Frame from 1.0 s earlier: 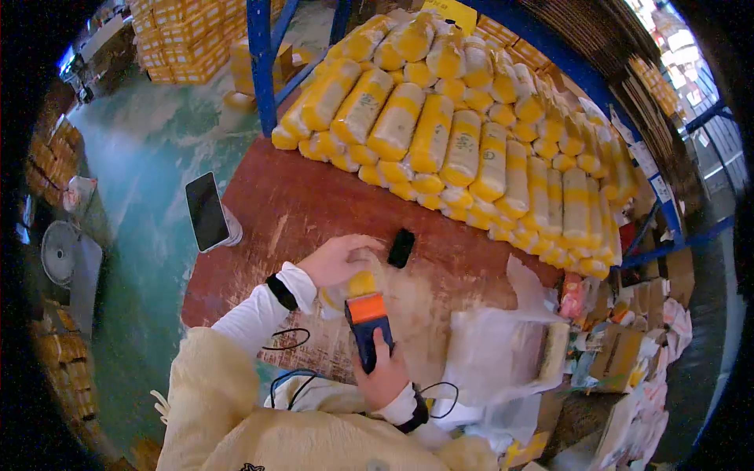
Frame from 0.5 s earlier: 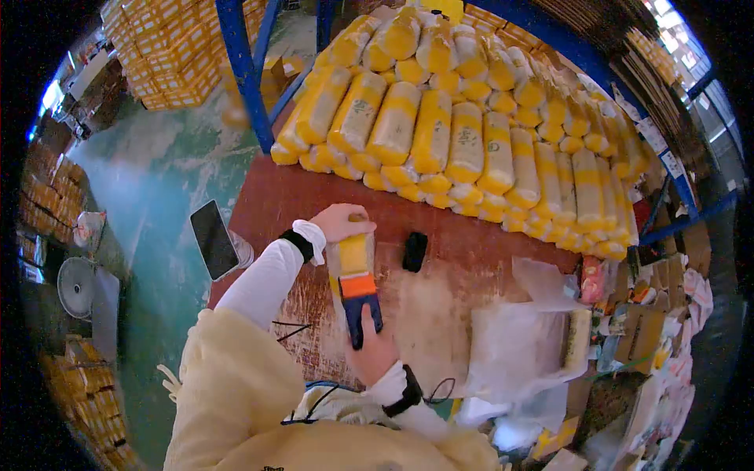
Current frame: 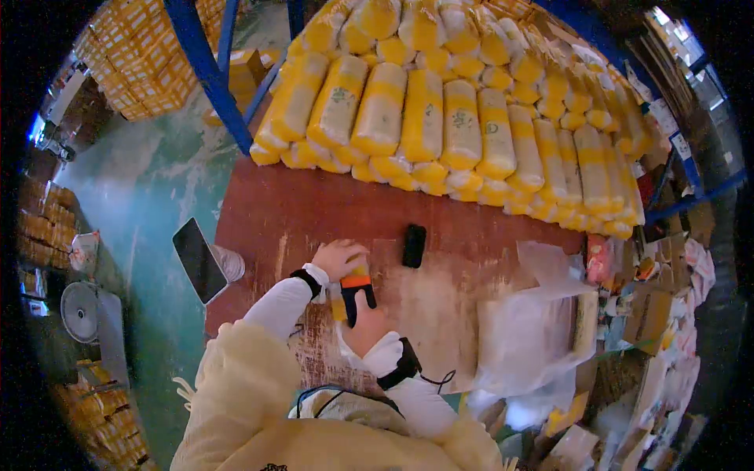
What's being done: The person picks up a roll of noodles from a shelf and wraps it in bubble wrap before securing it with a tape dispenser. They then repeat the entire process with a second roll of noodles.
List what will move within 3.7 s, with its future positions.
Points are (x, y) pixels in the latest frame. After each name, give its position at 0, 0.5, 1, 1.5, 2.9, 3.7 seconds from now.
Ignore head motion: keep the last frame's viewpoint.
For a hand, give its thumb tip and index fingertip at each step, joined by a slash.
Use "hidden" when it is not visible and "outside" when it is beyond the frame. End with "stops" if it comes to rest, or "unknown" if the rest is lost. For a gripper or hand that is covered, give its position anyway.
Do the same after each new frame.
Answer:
orange and dark blue tape dispenser: (358, 297) (374, 361) (384, 379) (452, 393) (400, 337) (404, 371)
bubble-wrapped noodle roll with yellow tape: (348, 294) (353, 301) (355, 303) (375, 362) (302, 332) (335, 368)
left hand: (362, 261)/(365, 253) (367, 306)/(374, 297) (343, 340)/(383, 336) (382, 390)/(391, 341) (304, 327)/(295, 310) (339, 396)/(324, 341)
right hand: (347, 324)/(361, 291) (367, 391)/(382, 360) (384, 405)/(392, 377) (471, 419)/(459, 394) (419, 355)/(399, 336) (422, 399)/(406, 371)

